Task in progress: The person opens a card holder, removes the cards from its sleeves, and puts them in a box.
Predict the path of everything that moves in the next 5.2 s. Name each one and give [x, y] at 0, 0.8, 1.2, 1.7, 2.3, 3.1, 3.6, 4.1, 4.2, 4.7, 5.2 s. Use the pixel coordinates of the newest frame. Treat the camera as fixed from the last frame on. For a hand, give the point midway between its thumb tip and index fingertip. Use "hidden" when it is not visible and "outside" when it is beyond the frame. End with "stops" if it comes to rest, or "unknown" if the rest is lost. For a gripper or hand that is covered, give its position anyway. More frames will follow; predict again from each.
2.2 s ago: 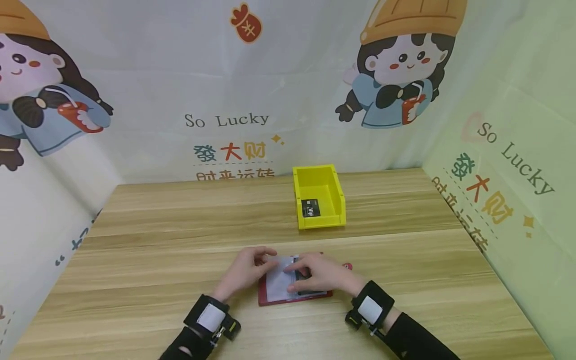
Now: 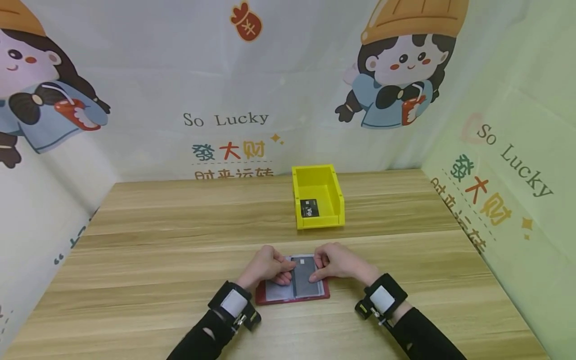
plain black chip card: [305, 276] [287, 276] [284, 276] [283, 276] [292, 270] [308, 248] [315, 217] [315, 199] [315, 198] [311, 199] [309, 205]
left hand: [288, 262] [272, 264] [268, 264] [266, 263] [274, 259] [279, 263] stops
right hand: [306, 267] [307, 267] [307, 267] [306, 267] [294, 264] [308, 243] [315, 215] [314, 198] [312, 197] [306, 197] [304, 202]

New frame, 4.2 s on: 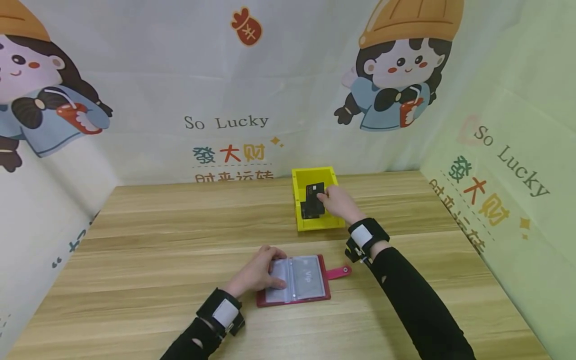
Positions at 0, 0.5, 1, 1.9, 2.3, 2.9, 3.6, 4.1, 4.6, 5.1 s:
plain black chip card: [315, 199] [311, 201] [309, 207] stops
right hand: [312, 199] [306, 199] [304, 204] [304, 201] [303, 202] [299, 238] [297, 258] [297, 257] [301, 259] [291, 266]

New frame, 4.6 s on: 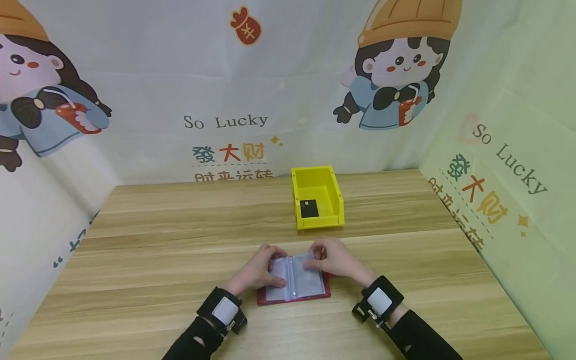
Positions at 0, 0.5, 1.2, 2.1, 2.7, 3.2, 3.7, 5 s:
black VIP card: hidden [308, 278] [308, 278] [308, 278] [307, 275] [307, 275] [305, 275] [283, 275]
left hand: [280, 264] [276, 257] [272, 253] [286, 260] [287, 266] [288, 267] [286, 266] [267, 263]
right hand: [301, 258] [291, 265] [284, 271] [308, 266] stops

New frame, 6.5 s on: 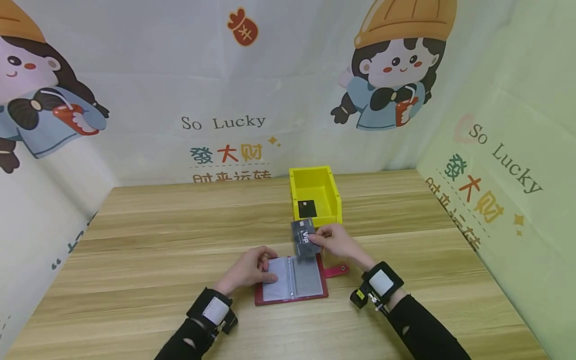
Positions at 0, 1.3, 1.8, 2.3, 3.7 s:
black VIP card: [304, 238] [310, 196] [307, 204] stops
right hand: [305, 238] [308, 200] [303, 203] [304, 205] [300, 237]

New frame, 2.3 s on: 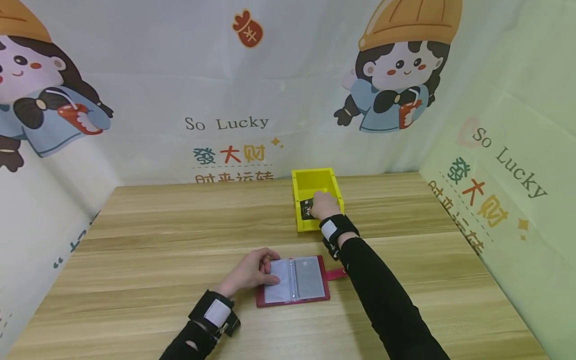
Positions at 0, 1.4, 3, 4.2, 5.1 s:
right hand: [306, 207] [302, 239] [301, 259] [294, 262] [291, 269]

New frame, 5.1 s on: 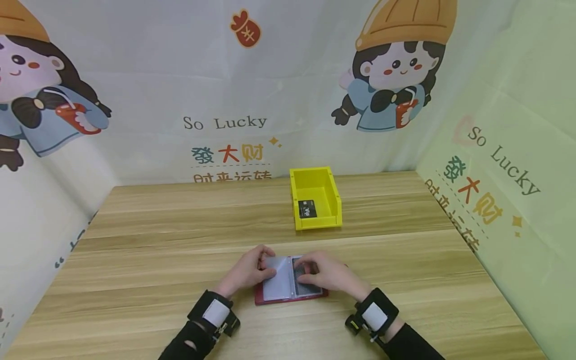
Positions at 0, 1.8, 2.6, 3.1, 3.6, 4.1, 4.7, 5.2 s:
plain black chip card: [306, 277] [305, 275] [299, 275] [287, 275] [279, 273] [285, 271] [291, 267] [302, 249]
left hand: [269, 258] [287, 262] [279, 263] [270, 262] [262, 260] [267, 258] [273, 258] [275, 261]

